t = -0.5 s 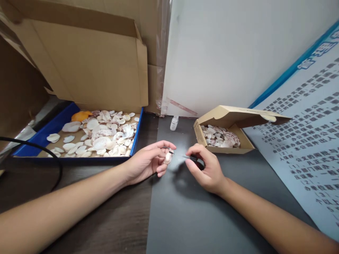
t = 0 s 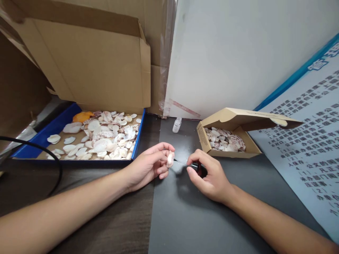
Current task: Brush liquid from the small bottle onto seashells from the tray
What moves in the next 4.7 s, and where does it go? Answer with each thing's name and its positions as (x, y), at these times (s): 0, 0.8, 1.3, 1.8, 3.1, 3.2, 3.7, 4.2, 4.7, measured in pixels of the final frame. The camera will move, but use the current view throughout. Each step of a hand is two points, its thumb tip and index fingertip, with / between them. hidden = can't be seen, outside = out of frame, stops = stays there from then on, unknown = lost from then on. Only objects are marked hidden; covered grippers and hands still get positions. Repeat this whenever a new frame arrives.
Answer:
small pink-white seashell: (171, 159) (171, 160) (172, 162) (173, 163) (170, 163) (171, 163) stops
black bottle cap with brush: (194, 167) (200, 165) (198, 167) (200, 164) (195, 174) (198, 176) (202, 173) (196, 172) (195, 168)
right hand: (189, 168)/(189, 168) (193, 166)/(194, 169) (193, 169)/(193, 170) (195, 165)/(194, 168) (188, 174)/(188, 177) (190, 174)/(192, 182) (196, 171)/(198, 178) (190, 173)/(191, 178) (190, 172)/(186, 167)

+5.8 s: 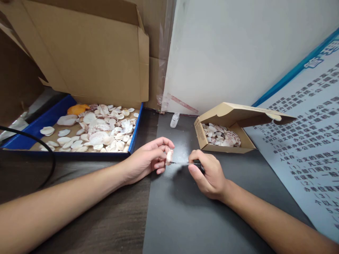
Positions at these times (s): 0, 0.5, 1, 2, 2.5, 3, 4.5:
small pink-white seashell: (169, 157) (168, 158) (169, 156) (169, 154) (172, 152) (173, 153) (170, 149)
black bottle cap with brush: (195, 164) (191, 161) (192, 158) (195, 157) (198, 155) (195, 161) (191, 168)
left hand: (170, 158)/(172, 148) (171, 156)/(171, 149) (171, 158)/(172, 147) (172, 156)/(171, 145) (174, 155)/(172, 145) (175, 156)/(173, 145) (174, 152)/(170, 144)
right hand: (188, 163)/(190, 169) (185, 161)/(187, 166) (186, 158)/(187, 163) (190, 160)/(188, 157) (195, 159)/(195, 156) (192, 163)/(192, 160) (190, 164)/(186, 163)

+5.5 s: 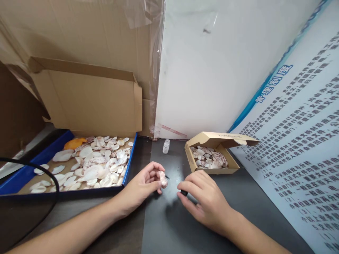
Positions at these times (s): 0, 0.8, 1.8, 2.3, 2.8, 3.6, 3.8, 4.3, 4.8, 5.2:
right hand: (181, 191)/(178, 192) (180, 196)/(178, 197) (180, 193)/(179, 191) (182, 190)/(179, 189) (182, 200)/(174, 194) (185, 195)/(178, 190) (184, 195)/(178, 190) (182, 200)/(175, 194) (183, 194)/(178, 190) (182, 193)/(177, 187)

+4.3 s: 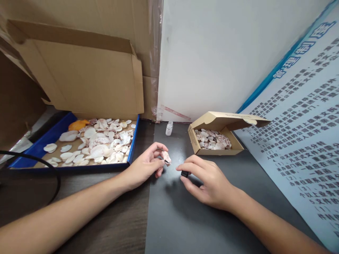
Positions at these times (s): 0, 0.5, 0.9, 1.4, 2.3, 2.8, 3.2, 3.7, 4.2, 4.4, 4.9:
black bottle cap with brush: (184, 174) (187, 167) (187, 167) (186, 170) (188, 165) (190, 166) (188, 165) (186, 169) stops
right hand: (185, 175)/(178, 170) (185, 170)/(180, 166) (185, 170)/(180, 165) (184, 174)/(177, 166) (185, 168)/(179, 162) (184, 170)/(182, 164) (185, 168)/(180, 165) (184, 171)/(179, 168) (184, 173)/(179, 171) (184, 171)/(181, 171) (185, 170)/(183, 172)

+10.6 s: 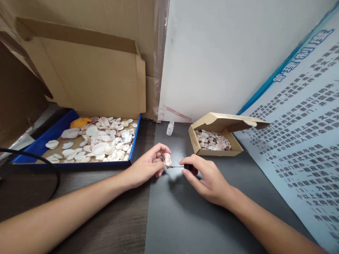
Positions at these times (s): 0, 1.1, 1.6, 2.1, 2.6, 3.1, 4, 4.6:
left hand: (168, 163)/(169, 154) (168, 164)/(171, 157) (167, 163)/(175, 155) (170, 164)/(175, 157) (171, 162)/(174, 154) (173, 162)/(170, 159) (172, 167)/(175, 163) (173, 167)/(173, 163)

